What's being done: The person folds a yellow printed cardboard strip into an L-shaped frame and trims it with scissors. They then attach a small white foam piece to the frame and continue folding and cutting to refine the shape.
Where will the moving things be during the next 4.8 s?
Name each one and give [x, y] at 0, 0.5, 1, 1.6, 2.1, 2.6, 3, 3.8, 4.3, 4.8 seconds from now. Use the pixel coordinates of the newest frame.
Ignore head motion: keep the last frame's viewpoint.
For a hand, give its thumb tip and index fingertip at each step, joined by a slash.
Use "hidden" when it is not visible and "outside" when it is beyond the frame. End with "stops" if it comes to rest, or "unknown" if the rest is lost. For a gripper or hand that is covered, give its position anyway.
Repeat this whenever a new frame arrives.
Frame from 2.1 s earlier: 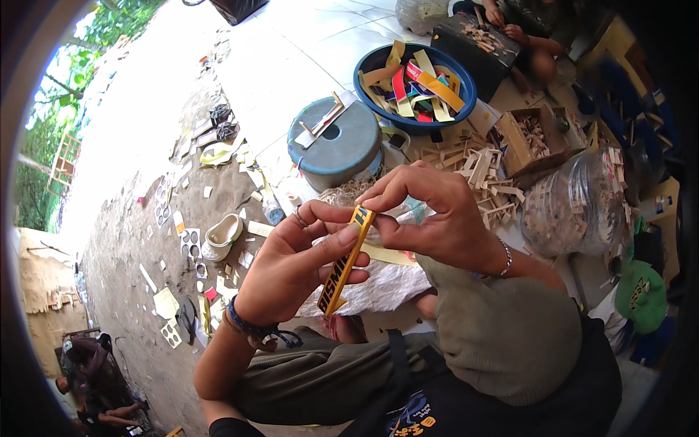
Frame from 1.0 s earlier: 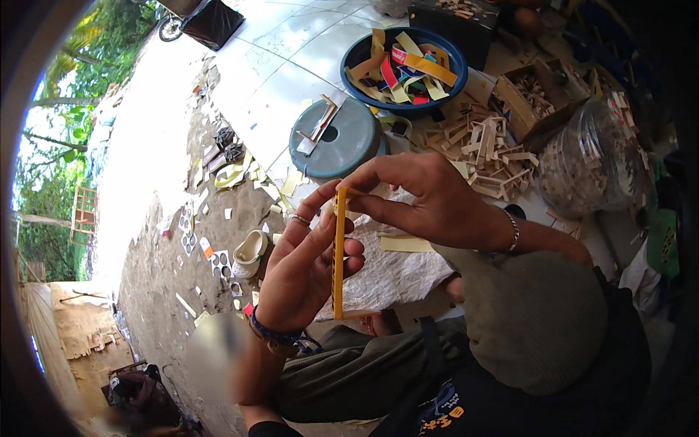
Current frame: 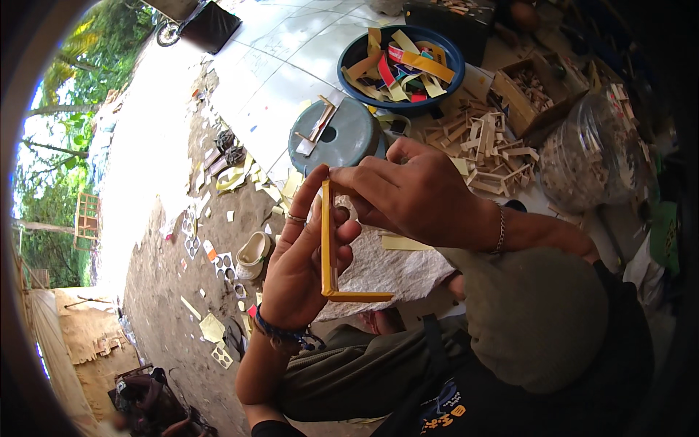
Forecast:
yellow U-shaped frame with black lettering: [328, 237] [324, 142] [305, 165] [294, 167] [292, 179] [279, 178] [291, 245] [356, 236] [351, 233] [352, 249]
left hand: [309, 215]/[316, 169] [304, 200]/[311, 175] [313, 201]/[324, 182] [322, 210]/[313, 181] [318, 216]/[318, 187] [317, 222]/[302, 180] [338, 230]/[318, 191] [326, 226]/[330, 188] [365, 249]/[347, 219] [373, 260]/[356, 215]
right hand: [357, 202]/[339, 174] [370, 205]/[345, 179] [367, 226]/[344, 208] [362, 229]/[342, 210] [360, 233]/[344, 216] [358, 245]/[349, 197] [364, 224]/[352, 183] [378, 197]/[351, 175] [374, 206]/[340, 186] [394, 233]/[351, 180]

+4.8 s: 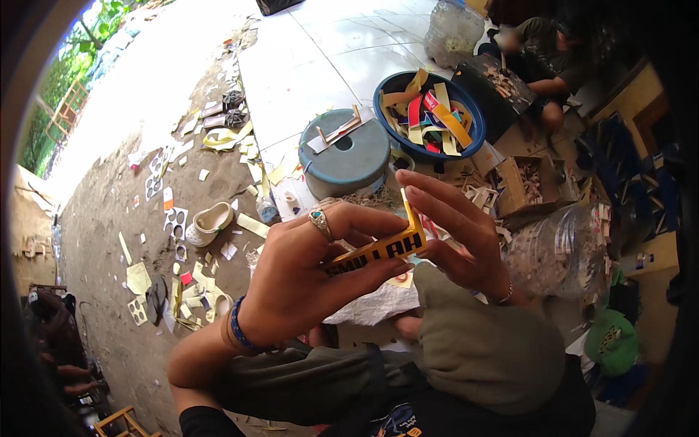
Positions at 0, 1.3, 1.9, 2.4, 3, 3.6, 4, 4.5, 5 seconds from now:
yellow U-shaped frame with black lettering: [374, 256] [381, 232] [361, 194] [359, 192] [366, 198] [368, 216] [350, 218] [341, 239] [342, 238]
pink-handled scissors: [398, 265] [398, 265] [398, 265] [398, 265] [398, 265] [398, 265] [398, 265] [393, 268] [456, 214]
yellow sticker strip: [400, 280] [400, 280] [400, 280] [400, 280] [400, 280] [400, 280] [400, 280] [400, 280] [389, 270]
left hand: [388, 272]/[394, 227] [381, 245]/[384, 171] [336, 179]/[340, 182] [355, 195]/[356, 179] [363, 204]/[367, 174] [363, 213]/[374, 186] [356, 224]/[351, 206] [344, 233]/[340, 217] [374, 276]/[385, 262]
right hand: [409, 255]/[405, 196] [421, 195]/[400, 189] [404, 210]/[398, 198] [388, 245]/[387, 230] [383, 223]/[365, 226] [373, 229]/[356, 241] [389, 257]/[394, 250] [399, 279]/[402, 266] [458, 228]/[453, 223]

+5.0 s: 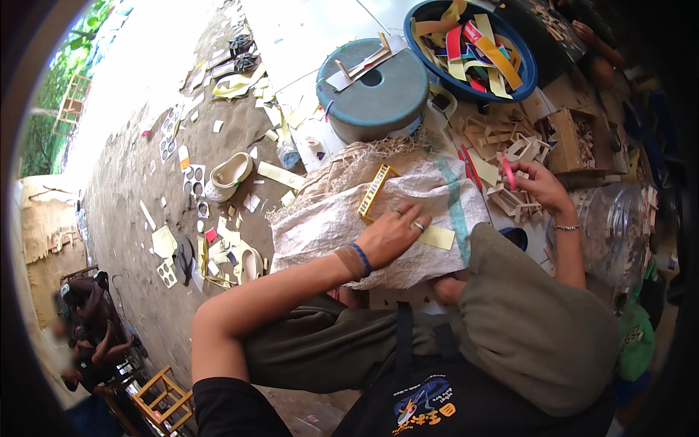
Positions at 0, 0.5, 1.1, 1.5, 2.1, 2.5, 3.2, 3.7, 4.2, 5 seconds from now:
pink-handled scissors: [507, 169] [472, 166] [428, 221] [415, 235] [425, 211] [420, 216] [421, 219] [420, 219] [419, 215] [435, 218]
yellow sticker strip: [428, 234] [433, 243] [364, 134] [381, 154] [418, 178] [418, 177] [415, 186] [413, 187] [407, 182] [416, 189]
left hand: [410, 232]/[422, 216] [417, 242]/[427, 230] [344, 155]/[343, 142] [358, 171]/[374, 162] [395, 197]/[401, 172] [389, 185]/[386, 164] [387, 187]/[389, 167] [387, 186]/[389, 167] [384, 182]/[374, 144] [401, 182]/[399, 163]
right hand: [506, 183]/[501, 176] [468, 190]/[457, 186] [422, 250]/[424, 218] [421, 268]/[409, 239] [413, 244]/[411, 218] [411, 249]/[415, 219] [412, 251]/[415, 221] [412, 250]/[418, 227] [417, 248]/[422, 234] [432, 245]/[442, 244]

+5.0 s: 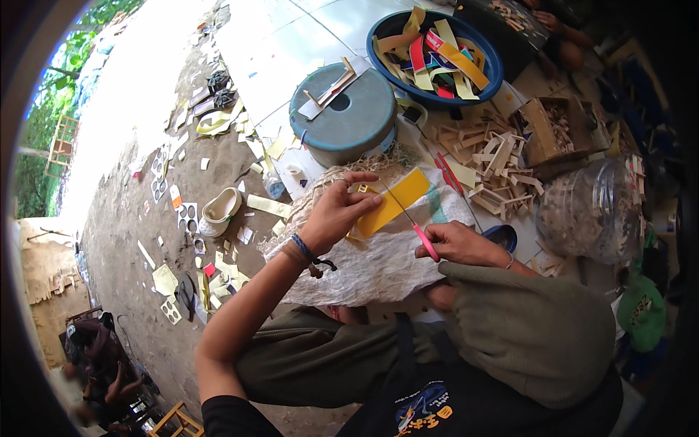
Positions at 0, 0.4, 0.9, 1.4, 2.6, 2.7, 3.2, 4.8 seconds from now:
yellow sticker strip: [391, 204] [388, 217] [367, 229] [345, 252] [297, 277] [304, 270] [321, 253] [312, 252]
left hand: [378, 200]/[375, 181] [383, 209]/[381, 190] [363, 218]/[361, 195] [339, 239]/[339, 218] [304, 272]/[263, 232] [316, 263]/[276, 223] [334, 243]/[317, 217] [329, 246]/[309, 211]
right hand: [418, 255]/[429, 253] [421, 259]/[429, 258] [426, 244]/[442, 223] [387, 214]/[376, 217] [332, 257]/[323, 242] [339, 251]/[332, 233] [364, 227]/[352, 218] [367, 236]/[349, 224]

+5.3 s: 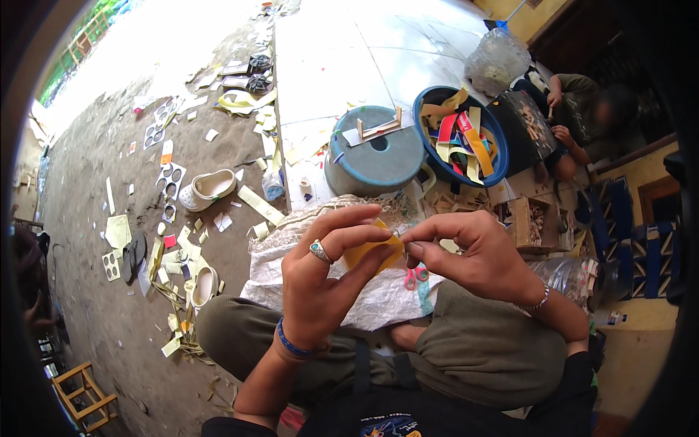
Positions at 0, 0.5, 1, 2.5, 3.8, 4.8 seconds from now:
yellow U-shaped frame with black lettering: [368, 238] [368, 238] [368, 238] [357, 237] [384, 197] [383, 194]
yellow sticker strip: [374, 247] [394, 226] [346, 201] [407, 191] [407, 239] [417, 240]
pale yellow backing paper: hidden [402, 241] [400, 242] [423, 278] stops
left hand: [385, 252]/[386, 229] [385, 245]/[383, 223] [310, 210]/[310, 195] [356, 253]/[345, 222] [374, 209]/[380, 189] [403, 236]/[396, 198]
right hand: [420, 252]/[404, 243] [410, 239]/[401, 231] [421, 239]/[429, 231] [422, 197]/[427, 187] [419, 240]/[418, 232] [422, 225]/[423, 225]

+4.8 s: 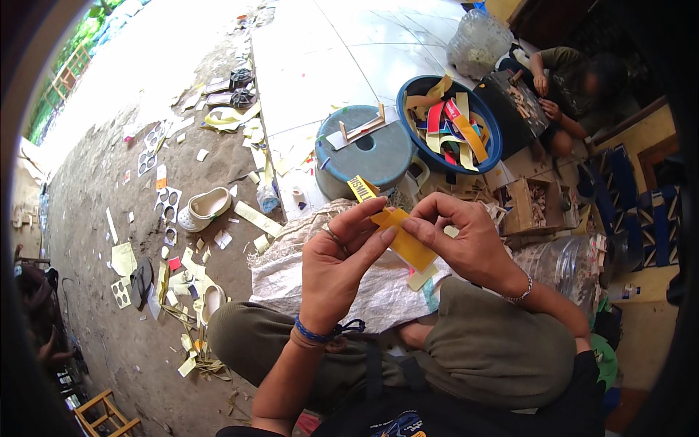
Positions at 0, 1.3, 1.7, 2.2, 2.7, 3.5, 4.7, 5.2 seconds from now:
yellow U-shaped frame with black lettering: [367, 197] [359, 191] [360, 192] [358, 193] [361, 193] [366, 195] [352, 192] [363, 195]
yellow sticker strip: [406, 240] [401, 239] [398, 235] [397, 236] [395, 235] [381, 227] stops
left hand: [391, 238]/[381, 199] [383, 236]/[376, 204] [380, 233]/[370, 201] [376, 231]/[363, 196] [375, 230]/[364, 197] [360, 221]/[352, 193] stops
right hand: [410, 225]/[413, 224] [406, 226]/[415, 222] [404, 222]/[416, 219] [405, 220]/[411, 215] [404, 220]/[411, 213] [399, 236]/[394, 212] [394, 242]/[386, 217] [396, 239]/[388, 219]

